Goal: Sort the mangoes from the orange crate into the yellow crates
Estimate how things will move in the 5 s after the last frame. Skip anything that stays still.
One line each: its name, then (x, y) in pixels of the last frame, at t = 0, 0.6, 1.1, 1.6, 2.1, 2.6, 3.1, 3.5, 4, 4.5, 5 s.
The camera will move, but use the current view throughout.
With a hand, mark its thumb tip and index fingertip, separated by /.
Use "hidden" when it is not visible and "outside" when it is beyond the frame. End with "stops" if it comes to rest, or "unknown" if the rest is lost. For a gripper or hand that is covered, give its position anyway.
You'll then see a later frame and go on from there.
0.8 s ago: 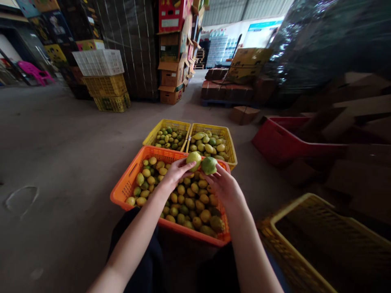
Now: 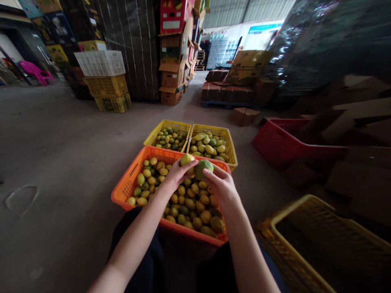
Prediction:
yellow-green mango: (188, 161) (193, 171) (184, 172) (201, 170) (193, 173) (199, 175) (200, 176) (200, 177) (206, 181) (204, 177) (200, 173)
green mango with a pale patch: (203, 169) (200, 164) (188, 161) (175, 161) (179, 165) (186, 168) (185, 167) (182, 168) (181, 167) (181, 169) (185, 163)
left hand: (197, 160)/(194, 159) (194, 165)/(200, 159) (182, 160)/(192, 160) (171, 151)/(176, 154) (175, 151)/(183, 154) (183, 160)/(190, 157) (181, 162)/(189, 162) (180, 161)/(187, 161) (179, 154)/(183, 158) (179, 159)/(183, 158) (180, 158)/(192, 159)
right hand: (203, 169)/(203, 163) (199, 168)/(199, 157) (181, 180)/(185, 163) (192, 176)/(204, 163) (186, 179)/(197, 166) (201, 166)/(197, 169) (202, 167)/(197, 169) (200, 167)/(195, 169) (208, 165)/(202, 170) (208, 166)/(203, 168) (205, 166)/(200, 170)

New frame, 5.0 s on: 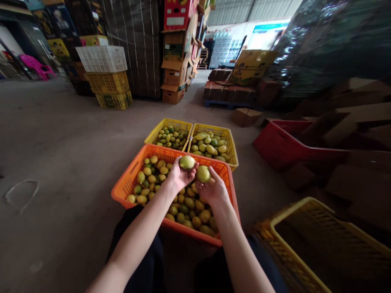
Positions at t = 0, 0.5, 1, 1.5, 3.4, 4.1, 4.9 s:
yellow-green mango: (203, 173) (202, 173) (203, 174) (214, 179) (242, 185) (245, 197) hidden
green mango with a pale patch: (187, 163) (182, 166) (182, 167) (188, 167) hidden (218, 224) (218, 224)
left hand: (183, 157)/(194, 159) (183, 157)/(185, 155) (184, 156)/(187, 148) (184, 157)/(191, 152) unknown
right hand: (207, 166)/(202, 170) (205, 164)/(200, 165) (205, 168)/(201, 166) (219, 166)/(211, 162) (248, 178)/(247, 171) (246, 188)/(243, 181) (231, 171)/(231, 170)

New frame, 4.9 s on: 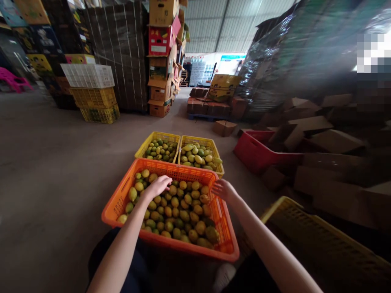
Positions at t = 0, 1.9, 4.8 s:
left hand: (172, 178)/(172, 183) (169, 211)/(168, 211) (188, 198)/(190, 200)
right hand: (218, 180)/(219, 178) (229, 179)/(229, 176) (205, 182)/(206, 184)

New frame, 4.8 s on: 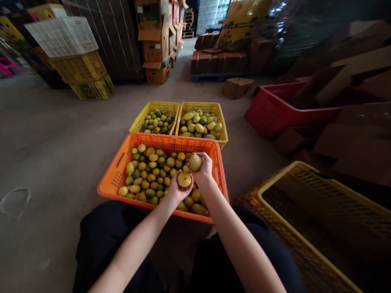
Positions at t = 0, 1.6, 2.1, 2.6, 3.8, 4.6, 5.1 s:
large yellow mango: (184, 180) (169, 164) (166, 166) (173, 173) (161, 157) (170, 159) (174, 162)
small greenish mango: (195, 162) hidden hidden hidden hidden (154, 156) (156, 156)
left hand: (181, 170)/(183, 171) (165, 152)/(175, 146) (166, 151)/(170, 155) (170, 159)/(174, 158) unknown

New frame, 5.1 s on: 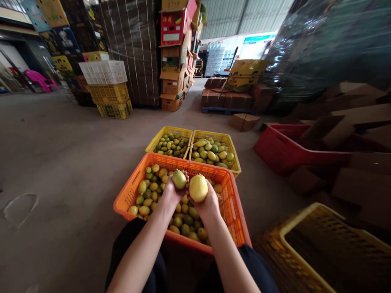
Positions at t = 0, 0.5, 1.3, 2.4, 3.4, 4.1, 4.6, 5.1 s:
large yellow mango: (198, 188) (199, 185) (208, 175) (204, 174) (200, 179) (203, 176) (202, 180) (201, 184)
small greenish mango: (179, 179) (179, 175) (185, 167) (185, 171) (182, 175) (189, 168) (185, 173) (185, 176)
left hand: (176, 172)/(179, 170) (175, 169)/(184, 170) (192, 176)/(180, 161) (190, 173)/(188, 164) (190, 171)/(188, 169) (184, 166)/(185, 166) (189, 171)/(186, 168) (181, 165)/(184, 167)
right hand: (204, 175)/(195, 178) (202, 175)/(196, 178) (197, 178)/(212, 171) (200, 176)/(203, 168) (196, 176)/(196, 172) (209, 173)/(205, 172) (205, 174)/(203, 175) (209, 173)/(201, 175)

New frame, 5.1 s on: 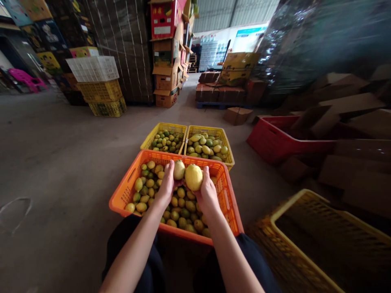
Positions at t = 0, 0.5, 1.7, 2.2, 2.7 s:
large yellow mango: (194, 177) (198, 177) (202, 171) (204, 172) hidden
small greenish mango: (178, 170) (178, 170) (181, 166) (178, 169) (186, 193)
left hand: (174, 160)/(178, 162) (173, 162)/(185, 162) (190, 173)/(176, 161) (181, 163)/(182, 161) (188, 200)/(185, 193)
right hand: (201, 166)/(194, 168) (204, 166)/(195, 169) (193, 176)/(202, 162) (207, 167)/(204, 165) unknown

